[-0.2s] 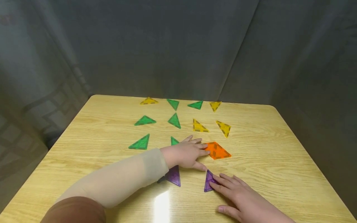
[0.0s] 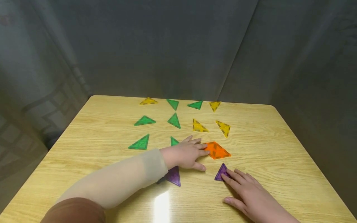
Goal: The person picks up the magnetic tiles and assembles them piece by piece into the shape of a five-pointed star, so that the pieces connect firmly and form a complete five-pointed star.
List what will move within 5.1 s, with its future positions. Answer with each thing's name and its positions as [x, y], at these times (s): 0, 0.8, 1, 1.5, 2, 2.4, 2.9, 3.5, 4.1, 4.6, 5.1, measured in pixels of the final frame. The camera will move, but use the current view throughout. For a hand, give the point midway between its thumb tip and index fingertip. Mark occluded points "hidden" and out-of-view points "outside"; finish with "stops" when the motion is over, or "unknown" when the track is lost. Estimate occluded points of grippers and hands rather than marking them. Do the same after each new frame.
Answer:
purple triangular tile: [224, 174] [228, 161] stops
purple triangular tile: [175, 176] [175, 176] [175, 176] [174, 176] [206, 187] [208, 171] [206, 164] stops
purple triangular tile: hidden hidden hidden [133, 168] [133, 168] [133, 169] [134, 169] [135, 170] [138, 169] [180, 184] [227, 192]
left hand: [211, 162] [213, 169] [204, 170] [170, 194] [200, 199] [201, 174] [199, 167] [142, 166] [134, 188] [174, 202] [222, 214]
right hand: [224, 189] [226, 173] stops

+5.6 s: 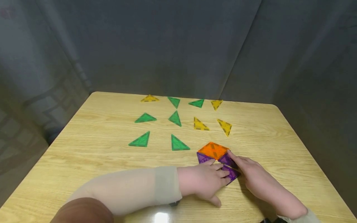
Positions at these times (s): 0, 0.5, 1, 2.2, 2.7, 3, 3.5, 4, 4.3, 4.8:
orange triangular tile: [208, 150] [212, 147] [215, 144] stops
orange triangular tile: [219, 150] [223, 147] [225, 143] stops
purple triangular tile: [227, 160] [231, 156] [232, 152] stops
purple triangular tile: [203, 158] [209, 156] [212, 153] [213, 151] [213, 151] [213, 151] [213, 151] [213, 151] [213, 151] hidden
purple triangular tile: [230, 174] [232, 169] [234, 164] [235, 158] stops
green triangular tile: [142, 141] [142, 141] hidden [144, 140] [146, 139] [145, 142] [145, 143] [144, 144] [143, 143] [151, 142]
green triangular tile: [178, 144] [178, 144] [178, 144] [174, 141] [175, 141] [176, 140] [173, 144] [173, 143] [173, 142] [167, 142]
left hand: [230, 195] [222, 196] [161, 155] [145, 149] [152, 152] [152, 155] [146, 156] [146, 150] [148, 155] [153, 151]
right hand: [238, 163] [239, 165] [241, 159] [174, 145] [179, 145] [177, 147] [178, 148] [176, 153] [177, 153] [174, 152]

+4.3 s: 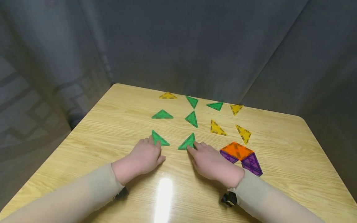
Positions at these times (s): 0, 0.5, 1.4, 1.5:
green triangular tile: [158, 140] [167, 140] [172, 141] [170, 141]
green triangular tile: [189, 143] [182, 142] [178, 142] [179, 142]
left hand: [163, 153] [167, 150] [172, 145] [170, 136]
right hand: [191, 154] [188, 153] [187, 151] [188, 147]

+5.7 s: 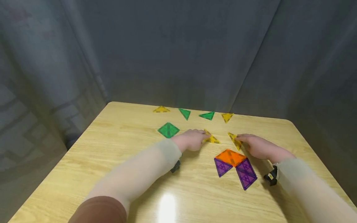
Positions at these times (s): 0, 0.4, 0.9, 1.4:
yellow triangular tile: [235, 141] [231, 139] [216, 136] [215, 137]
right hand: [244, 144] [236, 145] [221, 141] [220, 142]

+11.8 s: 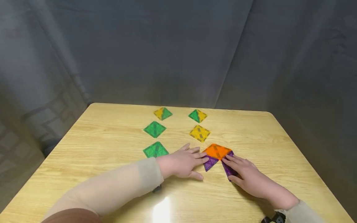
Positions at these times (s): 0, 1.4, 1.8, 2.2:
orange triangular tile: [212, 151] [186, 162] stops
orange triangular tile: [222, 151] [197, 159] stops
purple triangular tile: [230, 159] [208, 166] stops
purple triangular tile: [210, 163] [186, 175] stops
purple triangular tile: [230, 172] [210, 180] stops
left hand: [209, 170] [173, 161] stops

